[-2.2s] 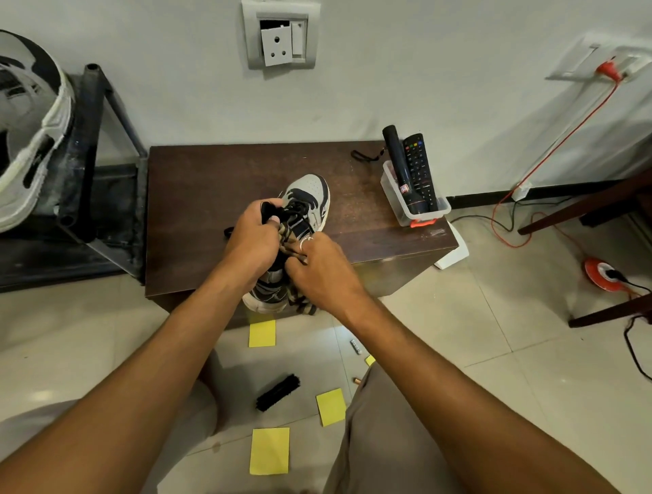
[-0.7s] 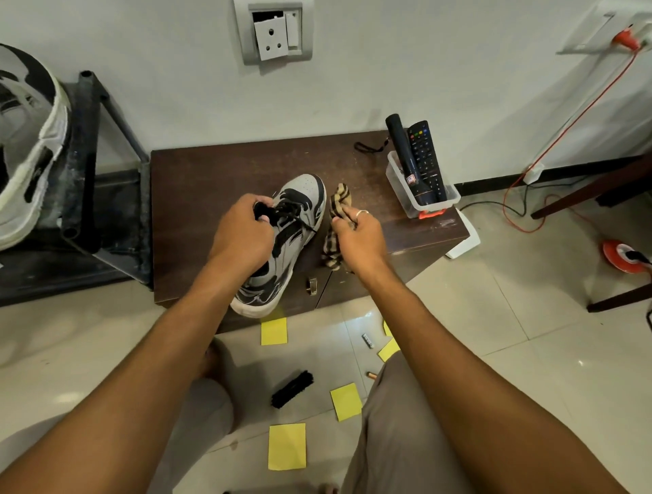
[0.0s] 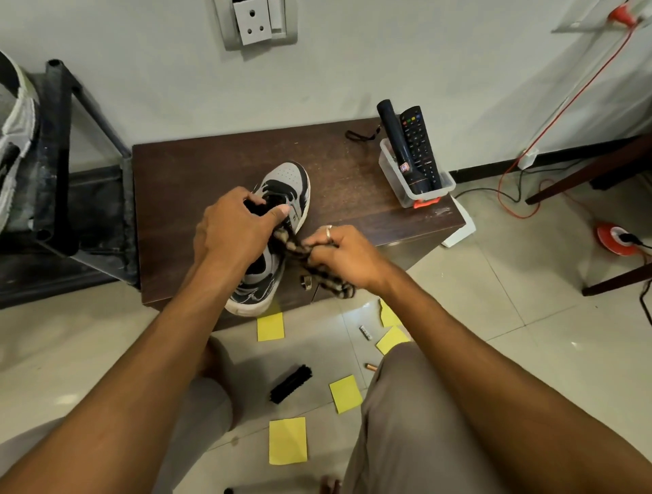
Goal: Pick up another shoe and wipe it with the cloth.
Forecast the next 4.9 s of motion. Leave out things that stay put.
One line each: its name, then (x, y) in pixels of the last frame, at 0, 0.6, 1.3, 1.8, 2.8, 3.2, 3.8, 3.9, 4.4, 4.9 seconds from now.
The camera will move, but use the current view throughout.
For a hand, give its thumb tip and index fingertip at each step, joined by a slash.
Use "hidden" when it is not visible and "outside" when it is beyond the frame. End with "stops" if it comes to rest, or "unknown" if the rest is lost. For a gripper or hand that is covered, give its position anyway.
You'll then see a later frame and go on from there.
beige and black checked cloth: (311, 263) (303, 220) (302, 239) (297, 185) (294, 182) (298, 242) (289, 216) (292, 237) (298, 233) (306, 250)
left hand: (285, 198)/(265, 201) (263, 211)/(262, 197) (261, 212)/(261, 196) (263, 215)/(264, 197) (258, 218)/(265, 196) (259, 217)/(263, 197) (258, 217)/(261, 195) (256, 216)/(261, 194) (258, 210)/(259, 195) (256, 209)/(256, 192)
right hand: (309, 253)/(293, 250) (305, 216)/(296, 208) (302, 231)/(291, 229) (303, 176)/(299, 169) (304, 175)/(302, 168) (299, 235)/(287, 226) (295, 221)/(289, 222) (294, 231)/(283, 226) (299, 227)/(290, 228) (302, 237)/(284, 238)

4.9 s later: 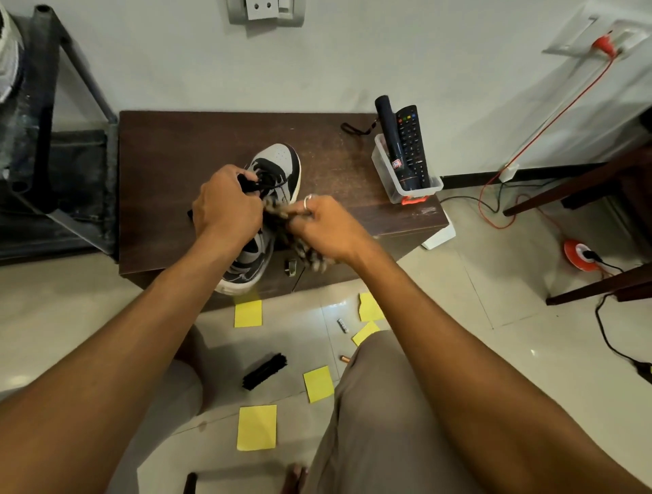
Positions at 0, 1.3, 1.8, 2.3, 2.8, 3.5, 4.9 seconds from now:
grey and black sneaker: (261, 220) (259, 217) (258, 219) (259, 219) (238, 217) (230, 211) (230, 214)
beige and black checked cloth: (295, 232) (278, 255) (279, 215) (302, 243) (304, 192) (287, 164) (245, 165)
left hand: (248, 187)/(250, 170) (246, 185)/(246, 171) (247, 183)/(247, 171) (253, 190)/(253, 177) (231, 193)/(238, 171) (248, 210)/(243, 178) (240, 212)/(237, 195)
right hand: (292, 220)/(274, 219) (266, 233)/(258, 245) (279, 210)/(268, 208) (294, 227)/(280, 219) (305, 186)/(305, 179) (290, 152)/(291, 160) (259, 161)/(243, 165)

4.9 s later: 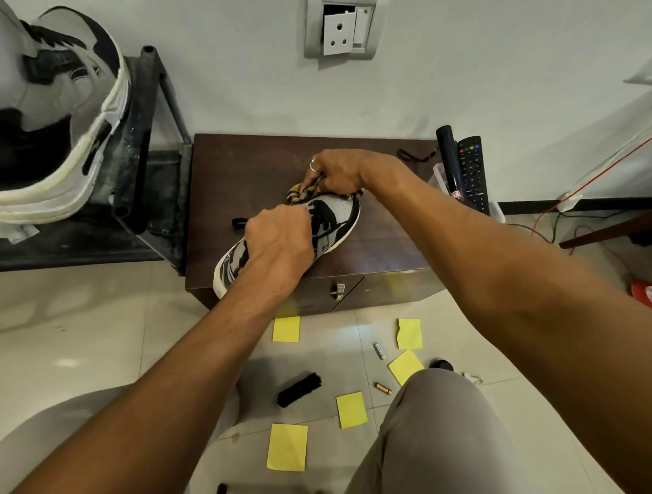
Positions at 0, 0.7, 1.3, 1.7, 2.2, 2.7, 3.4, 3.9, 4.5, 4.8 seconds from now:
grey and black sneaker: (289, 238) (289, 242) (293, 242) (292, 244) (296, 245) (291, 227) (291, 222) stops
beige and black checked cloth: (306, 190) (290, 199) (345, 186) (361, 229) (385, 243) (384, 217) (343, 245) (343, 259) (350, 274) (330, 236)
left hand: (300, 238)/(297, 221) (301, 237)/(300, 226) (305, 234)/(306, 216) (305, 236)/(306, 217) (298, 267)/(280, 186) (250, 222)/(276, 191) (314, 219)/(270, 173) (301, 224)/(268, 180) (301, 224)/(274, 180) (302, 222)/(274, 179)
right hand: (319, 188)/(303, 190) (305, 198)/(293, 202) (362, 197)/(353, 190) (355, 230)/(361, 219) (386, 240)/(377, 230) (392, 223)/(382, 204) (344, 235)/(334, 235) (346, 255)/(337, 245) (347, 272)/(340, 259) (330, 233)/(326, 225)

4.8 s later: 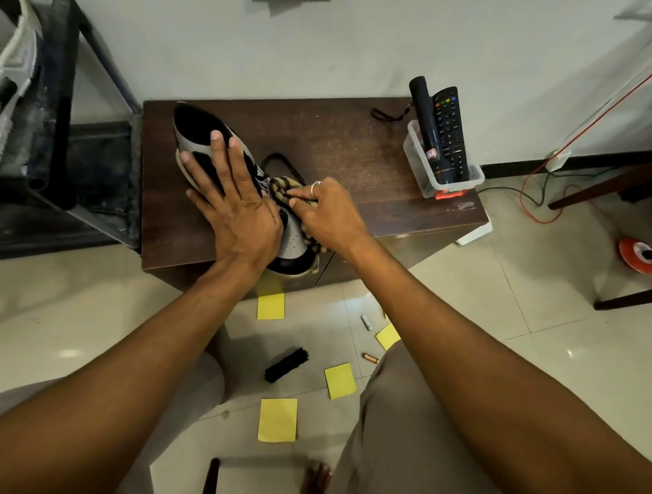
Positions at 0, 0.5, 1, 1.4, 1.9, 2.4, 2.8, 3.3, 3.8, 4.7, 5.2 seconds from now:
beige and black checked cloth: (294, 204) (300, 212) (311, 243) (303, 220) (293, 202) (301, 221) (314, 243) (295, 199) (278, 186) (272, 183) (310, 233)
left hand: (263, 190)/(225, 143) (263, 193)/(228, 143) (265, 194)/(229, 141) (265, 193)/(230, 140) (266, 193)/(230, 144) (268, 196)/(231, 142) (267, 195)/(233, 142) (267, 193)/(231, 143) (251, 183)/(231, 140) (254, 189)/(233, 143) (253, 193)/(238, 141)
right hand: (294, 201)/(290, 193) (301, 210)/(297, 201) (305, 235)/(304, 225) (298, 219)/(297, 210) (289, 199)/(287, 191) (298, 220)/(297, 211) (305, 237)/(306, 227) (293, 200)/(291, 193) (278, 186)/(272, 181) (281, 188)/(285, 195) (306, 229)/(298, 228)

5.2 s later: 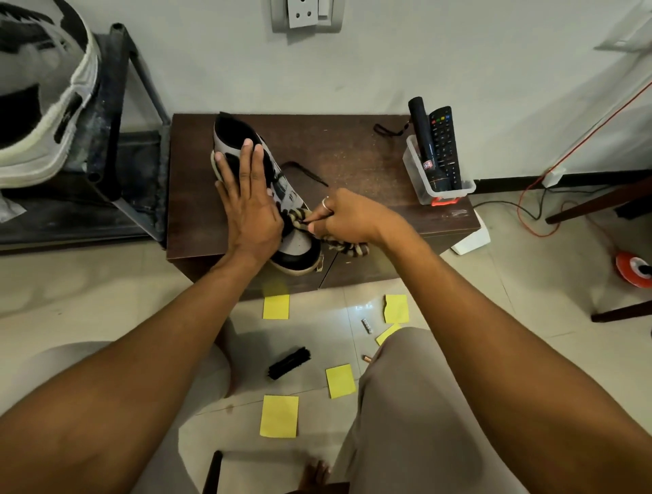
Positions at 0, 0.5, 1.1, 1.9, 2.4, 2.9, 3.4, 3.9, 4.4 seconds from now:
grey and black sneaker: (270, 195) (264, 190) (244, 193) stops
beige and black checked cloth: (316, 230) (304, 213) (282, 218) (275, 218) (282, 201) (263, 200) (259, 184) (254, 192) (255, 179)
left hand: (267, 194)/(256, 149) (276, 186)/(230, 125) (234, 123)/(242, 141) (248, 136)/(237, 122) (199, 133)/(194, 128) (254, 142)/(219, 102) (235, 133)/(211, 105) (227, 134)/(209, 109) (225, 130)/(209, 106)
right hand: (312, 226)/(305, 226) (298, 199)/(293, 191) (281, 210)/(276, 215) (268, 214)/(266, 217) (279, 191)/(276, 179) (264, 192)/(259, 179) (262, 183)/(261, 167) (251, 180)/(249, 167) (250, 168)/(247, 155)

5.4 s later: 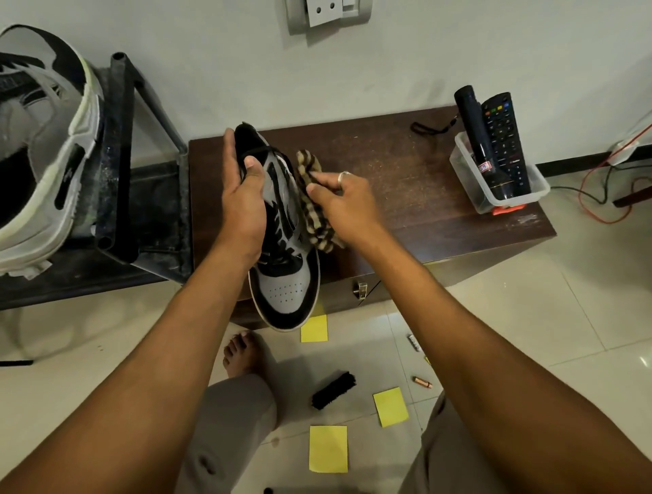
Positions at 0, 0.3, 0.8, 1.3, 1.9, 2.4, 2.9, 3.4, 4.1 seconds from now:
beige and black checked cloth: (315, 201) (305, 225) (314, 239) (299, 224) (289, 203) (286, 208) (295, 219) (268, 199) (272, 189)
left hand: (252, 157)/(225, 130) (253, 160)/(230, 132) (297, 182)/(235, 128) (267, 177)/(230, 136) (262, 172)/(228, 136) (259, 172)/(232, 137) (257, 172)/(231, 139) (239, 168)/(232, 143) (260, 178)/(234, 139)
right hand: (311, 188)/(308, 175) (297, 218)/(285, 205) (300, 215)/(301, 231) (301, 216)/(289, 203) (290, 187)/(281, 174) (283, 197)/(282, 184) (283, 209)/(278, 200) (263, 192)/(259, 176) (273, 162)/(273, 151)

